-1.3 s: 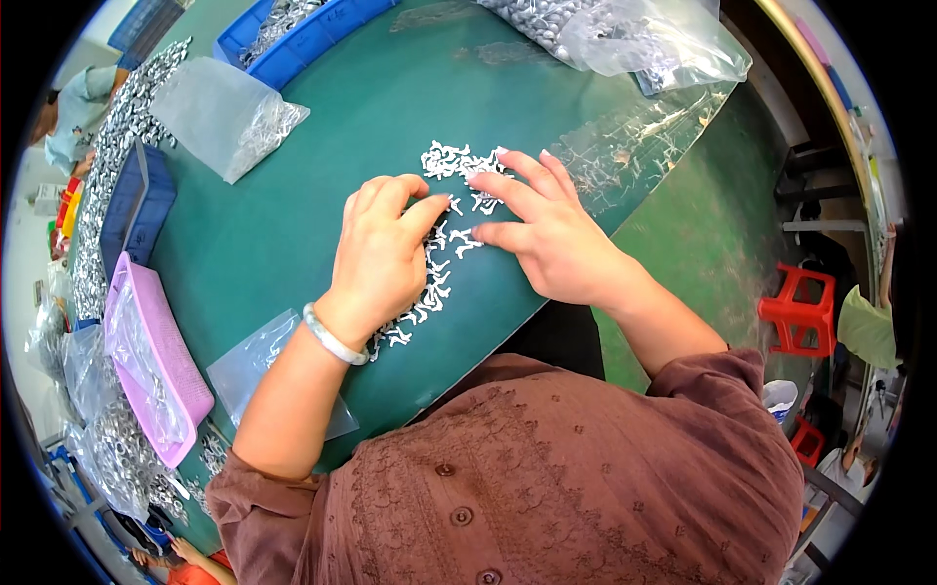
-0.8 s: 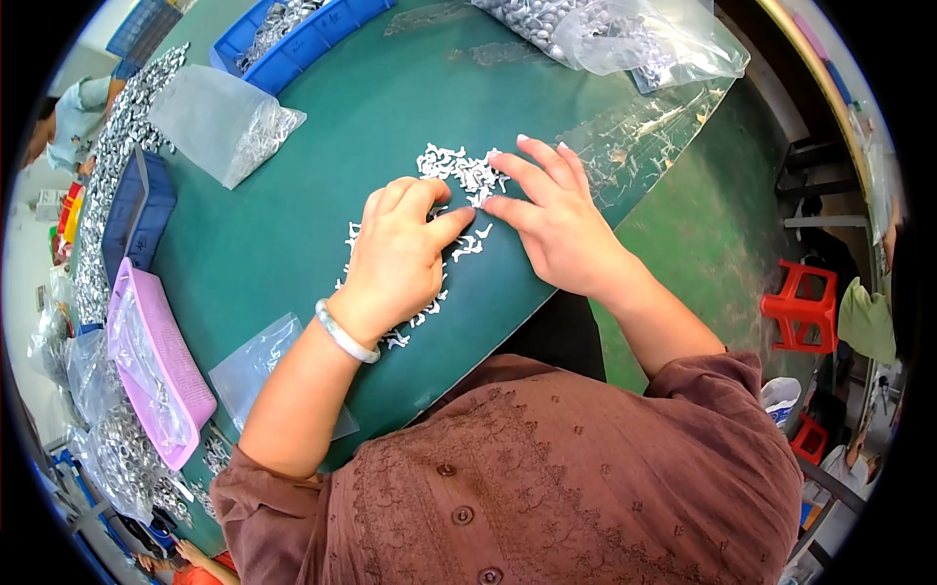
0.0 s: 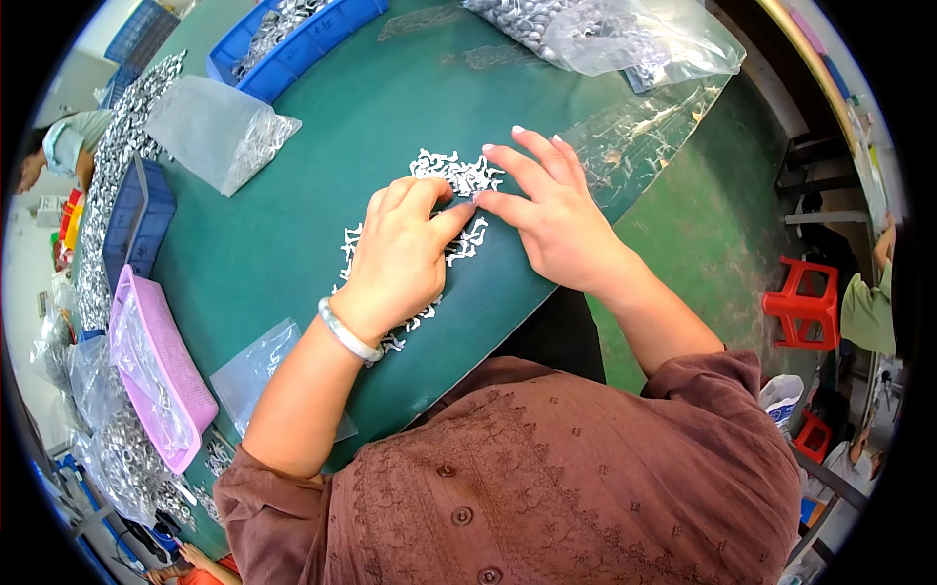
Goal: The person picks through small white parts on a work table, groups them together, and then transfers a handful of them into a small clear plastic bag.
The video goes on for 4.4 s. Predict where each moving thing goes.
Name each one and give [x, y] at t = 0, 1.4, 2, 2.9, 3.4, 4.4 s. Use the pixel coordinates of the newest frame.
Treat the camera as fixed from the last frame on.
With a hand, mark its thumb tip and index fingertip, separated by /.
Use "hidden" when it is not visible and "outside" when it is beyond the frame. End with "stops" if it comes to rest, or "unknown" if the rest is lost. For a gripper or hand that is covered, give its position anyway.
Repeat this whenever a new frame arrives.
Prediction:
pile of small white parts: [460, 197] [457, 244] [464, 241] [465, 240] [459, 239] [458, 235]
left hand: [430, 234]/[469, 208] [454, 198]/[452, 168] [459, 201]/[462, 179] [456, 207]/[458, 191] [441, 220]/[438, 213] [427, 227]/[460, 202]
right hand: [520, 214]/[487, 201] [488, 192]/[479, 180] [498, 212]/[494, 204] [502, 200]/[499, 195] [478, 189]/[484, 185] [516, 202]/[503, 194]

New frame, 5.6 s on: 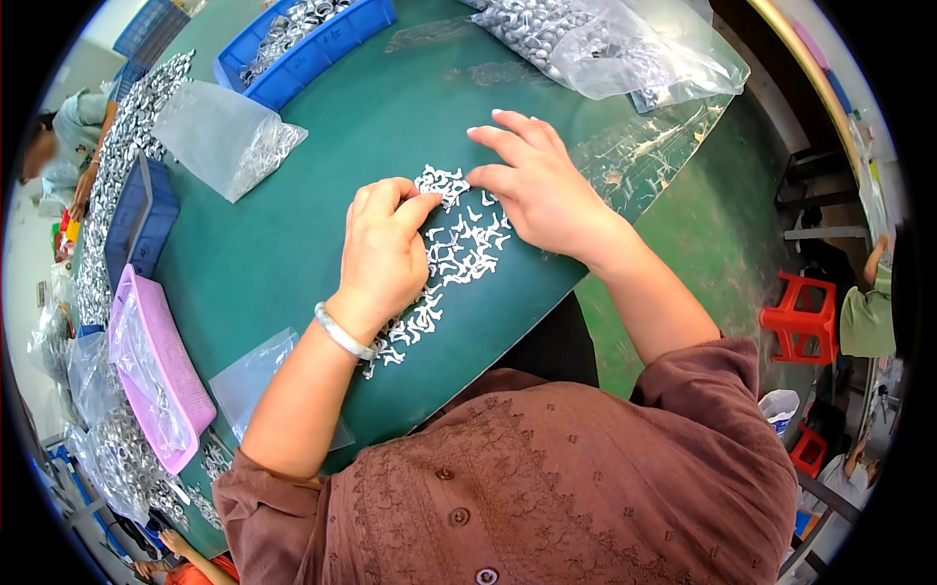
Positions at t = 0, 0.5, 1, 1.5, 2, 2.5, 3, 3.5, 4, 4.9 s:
pile of small white parts: [451, 256] [451, 257] [449, 258] [439, 266] [438, 267] [437, 267] [440, 264] [437, 266] [416, 270] [416, 266]
left hand: [410, 225]/[436, 200] [409, 233]/[437, 211] [409, 240]/[445, 212] [389, 233]/[419, 205] [389, 240]/[415, 220] [390, 237]/[421, 209] [395, 231]/[426, 204] [384, 226]/[417, 195] [279, 330]/[285, 299] [339, 422]/[302, 400]
right hand: [506, 190]/[478, 184] [498, 202]/[470, 199] [502, 193]/[469, 187] [491, 197]/[458, 196] [488, 197]/[455, 197] [482, 200]/[448, 198] [487, 189]/[453, 185] [485, 179]/[445, 169] [478, 185]/[438, 173] [303, 316]/[295, 316]

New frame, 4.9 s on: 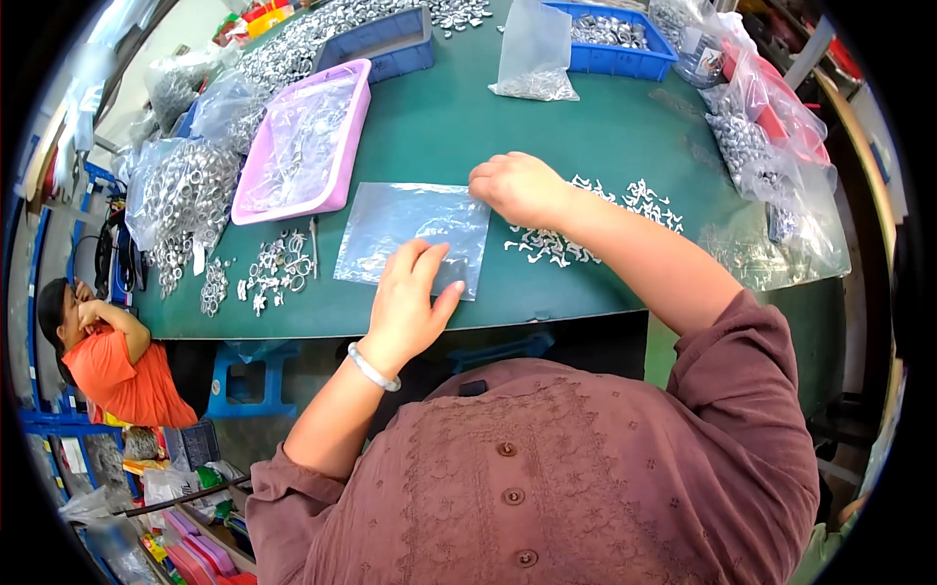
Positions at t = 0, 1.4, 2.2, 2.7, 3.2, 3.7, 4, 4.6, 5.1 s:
pile of small white parts: [593, 227] [588, 236] [583, 232] [575, 244] [568, 244] [578, 241] [577, 263] [582, 245] [584, 244]
left hand: [455, 289]/[446, 248] [511, 298]/[555, 314] [532, 295]/[574, 296] [526, 297]/[569, 304] [516, 298]/[544, 294] [512, 302]/[542, 296] [521, 298]/[563, 306] [534, 298]/[566, 303] [532, 296]/[564, 298]
right hand: [488, 200]/[478, 196] [515, 276]/[509, 230] [535, 309]/[524, 287] [566, 315]/[559, 281] [533, 342]/[522, 312] [514, 334]/[505, 315] [517, 275]/[517, 224] [527, 316]/[519, 285] unknown

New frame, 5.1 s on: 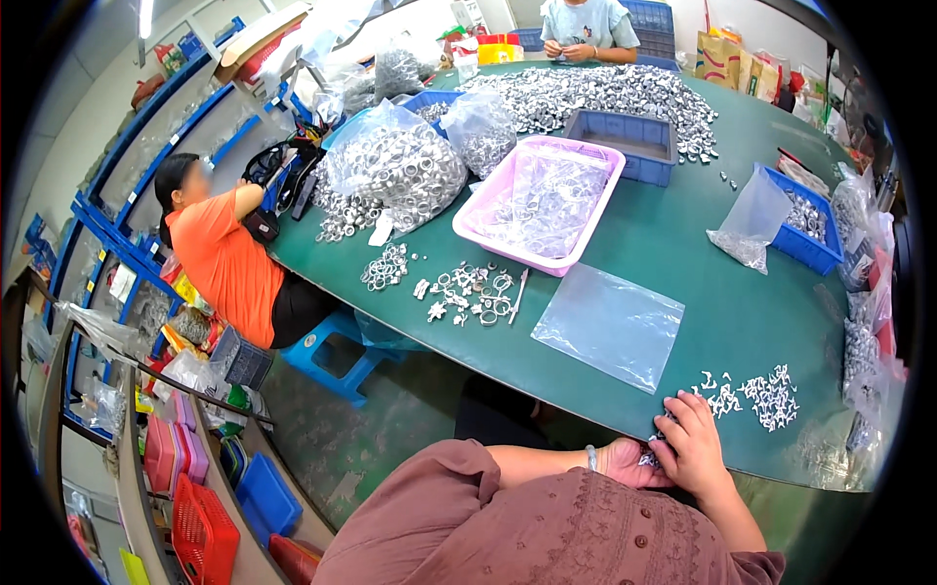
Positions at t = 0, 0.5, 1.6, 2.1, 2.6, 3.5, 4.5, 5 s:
pile of small white parts: [726, 401] [728, 401] [701, 427] [725, 403] [723, 404] [658, 455] stops

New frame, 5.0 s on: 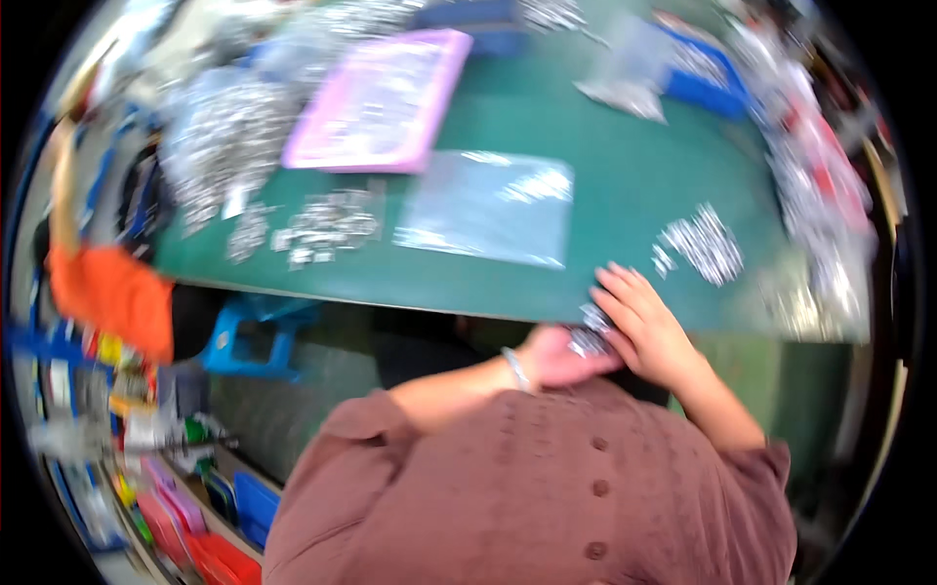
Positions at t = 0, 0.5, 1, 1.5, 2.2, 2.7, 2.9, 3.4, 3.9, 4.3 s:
pile of small white parts: [590, 336] [589, 333] [576, 338] [568, 347] [594, 338] [594, 327] [610, 329] [589, 343] [580, 346] [575, 342]
left hand: [584, 298]/[610, 299] [575, 297]/[616, 308] [572, 297]/[606, 301] [572, 300]/[606, 311] [594, 296]/[620, 305] [607, 295]/[625, 313] [603, 293]/[634, 309] [585, 308]/[617, 326] [570, 302]/[606, 327] [562, 299]/[601, 326]
right hand: [611, 329]/[600, 291] [618, 340]/[617, 302] [586, 333]/[589, 290] [587, 364]/[578, 348] [612, 330]/[606, 304] [590, 363]/[581, 354] [648, 290]/[645, 267] [666, 246]/[676, 206] [670, 250]/[701, 202] [592, 267]/[609, 217]

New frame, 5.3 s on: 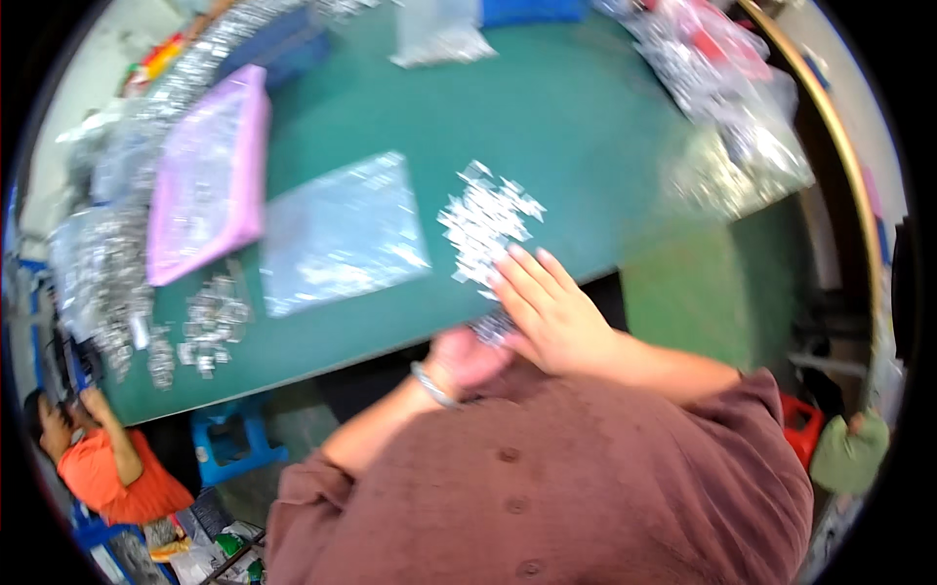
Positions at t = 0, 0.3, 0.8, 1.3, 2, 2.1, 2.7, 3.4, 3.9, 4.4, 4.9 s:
pile of small white parts: [489, 256] [496, 246] [501, 230] [492, 239] [491, 228] [494, 228] [487, 242] [480, 271] stops
right hand: [508, 339]/[497, 277] [513, 328]/[488, 293] [495, 325]/[476, 292] [491, 325]/[471, 304] [492, 335]/[465, 317] [495, 336]/[469, 319] [509, 239]/[511, 190] [483, 223]/[470, 196] [532, 279]/[513, 258] [520, 291]/[501, 263] [529, 307]/[507, 287]

